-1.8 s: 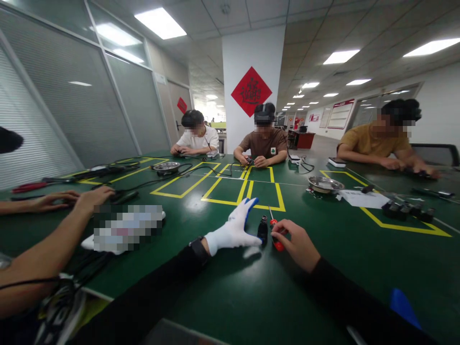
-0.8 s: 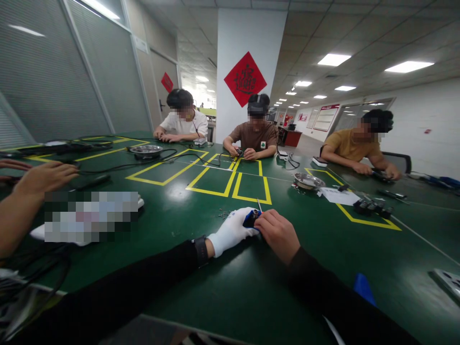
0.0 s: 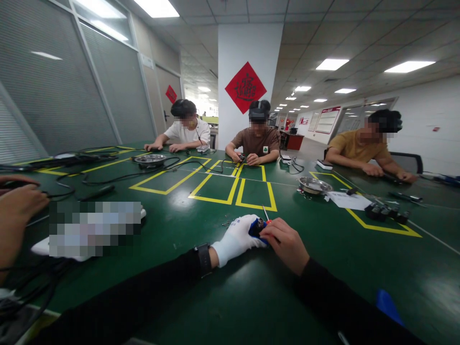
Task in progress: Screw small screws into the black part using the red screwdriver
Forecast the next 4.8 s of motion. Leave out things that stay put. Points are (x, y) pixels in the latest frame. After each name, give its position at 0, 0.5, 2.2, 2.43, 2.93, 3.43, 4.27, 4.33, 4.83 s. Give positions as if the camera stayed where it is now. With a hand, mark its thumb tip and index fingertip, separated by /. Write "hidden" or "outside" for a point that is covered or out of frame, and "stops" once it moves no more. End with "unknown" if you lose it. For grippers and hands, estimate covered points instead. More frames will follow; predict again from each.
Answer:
red and black screwdriver: (269, 221) (269, 221) (269, 221) (269, 221) (269, 221) (269, 221) (311, 209) (315, 209) (328, 207)
left hand: (269, 245)/(262, 230) (269, 245)/(261, 229) (266, 243)/(261, 229) (266, 243)/(261, 228) (267, 242)/(264, 224) (262, 241)/(262, 220) (267, 241)/(263, 209) (268, 243)/(264, 208) (242, 206)/(245, 190)

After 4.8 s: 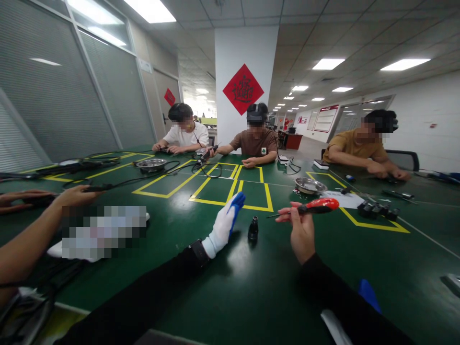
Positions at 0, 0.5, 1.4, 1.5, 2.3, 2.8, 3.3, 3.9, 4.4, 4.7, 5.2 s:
red and black screwdriver: (311, 208) (298, 218) (294, 222) (294, 221) (284, 209) (296, 224) (288, 216) (293, 220) (290, 210) (296, 226) (291, 223)
left hand: (238, 208)/(241, 193) (257, 237)/(258, 216) (259, 235)/(261, 221) (259, 234)/(260, 225) (258, 234)/(260, 228) (258, 234)/(260, 225) (259, 237)/(259, 224) (259, 236)/(260, 224) stops
right hand: (296, 209)/(295, 205) (281, 223)/(277, 219) (277, 226)/(272, 223) (275, 224)/(273, 221) (269, 222)/(273, 212) (271, 222)/(277, 223) (271, 224)/(271, 214) (271, 226)/(272, 221) (275, 218)/(277, 210) (274, 218)/(280, 216) (271, 222)/(278, 208)

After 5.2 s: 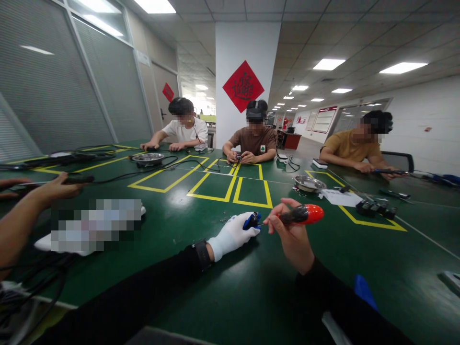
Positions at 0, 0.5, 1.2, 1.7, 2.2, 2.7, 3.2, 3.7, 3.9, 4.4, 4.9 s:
left hand: (260, 229)/(260, 222) (260, 229)/(260, 221) (259, 231)/(260, 218) (262, 234)/(257, 206) (262, 231)/(257, 226) stops
right hand: (274, 216)/(281, 202) (279, 215)/(281, 205) (278, 215)/(276, 206) (274, 217)/(274, 211) (274, 216)/(278, 210) (273, 218)/(276, 210) (275, 217)/(277, 210) (277, 215)/(281, 202) (274, 217)/(282, 208) (273, 217)/(271, 216) (274, 219)/(272, 217)

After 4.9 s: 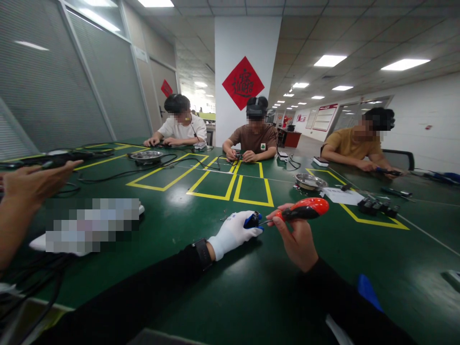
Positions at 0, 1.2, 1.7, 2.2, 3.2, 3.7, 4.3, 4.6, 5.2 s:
red and black screwdriver: (298, 212) (295, 203) (296, 211) (321, 215) (297, 212) (286, 213) (266, 212) (260, 214) (270, 206)
left hand: (262, 229)/(258, 222) (261, 229)/(257, 227) (261, 229)/(258, 226) (262, 230)/(259, 215) (257, 231)/(254, 203) (220, 189)/(227, 186) (221, 202)/(221, 196) (221, 203)/(223, 196) (226, 195)/(228, 197)
right hand: (276, 217)/(274, 215) (279, 210)/(284, 205) (275, 218)/(277, 214) (302, 208)/(301, 211) (288, 208)/(287, 210) (278, 211)/(283, 206) (272, 214)/(273, 206) (270, 212)/(268, 208) (283, 206)/(280, 204)

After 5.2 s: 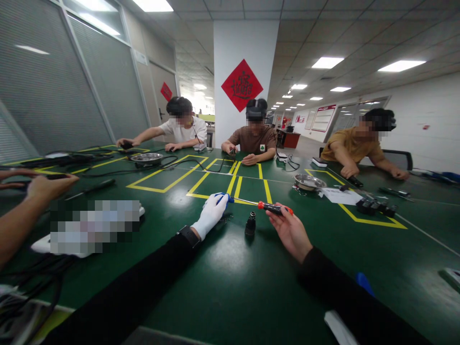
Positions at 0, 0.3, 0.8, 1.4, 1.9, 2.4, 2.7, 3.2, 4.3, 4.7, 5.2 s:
red and black screwdriver: (269, 207) (268, 207) (272, 205) (268, 228) (270, 237) (268, 228) stops
small metal screw: (233, 198) (232, 198) hidden hidden hidden (258, 229) (260, 227) (262, 227) (257, 225) stops
left hand: (226, 197)/(228, 198) (225, 196)/(227, 195) (221, 194)/(224, 200) (227, 196)/(231, 204) (243, 210)/(248, 222) (255, 220)/(256, 233) (258, 225)/(257, 238) (249, 217)/(252, 229) (256, 234)/(261, 208) (258, 235)/(262, 211) (258, 237)/(261, 217)
right hand: (282, 207)/(279, 205) (282, 207)/(278, 205) (279, 211)/(281, 207) (271, 231)/(274, 230) (267, 232)/(274, 228) (262, 230)/(261, 226) (263, 233)/(262, 231) (265, 229)/(265, 229) (259, 229)/(259, 231) stops

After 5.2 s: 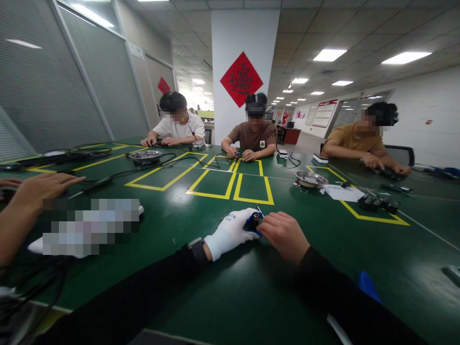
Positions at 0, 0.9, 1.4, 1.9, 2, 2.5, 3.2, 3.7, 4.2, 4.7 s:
red and black screwdriver: (261, 213) (266, 245) (316, 211) (309, 229) (301, 225) (301, 225) (307, 210) (305, 216) (298, 217) (307, 218)
left hand: (259, 236)/(262, 215) (257, 229)/(258, 204) (254, 219)/(247, 191) (260, 233)/(261, 211) (259, 233)/(261, 211) (260, 232)/(260, 212) (260, 231)/(262, 215) (259, 234)/(261, 215) stops
right hand: (261, 228)/(259, 232) (274, 233)/(263, 236) (298, 209)/(295, 205) (284, 228)/(279, 223) (278, 229)/(275, 224) (278, 228)/(275, 222) (280, 209)/(287, 210) (278, 214)/(282, 216) (273, 221)/(276, 220) (278, 217)/(284, 216)

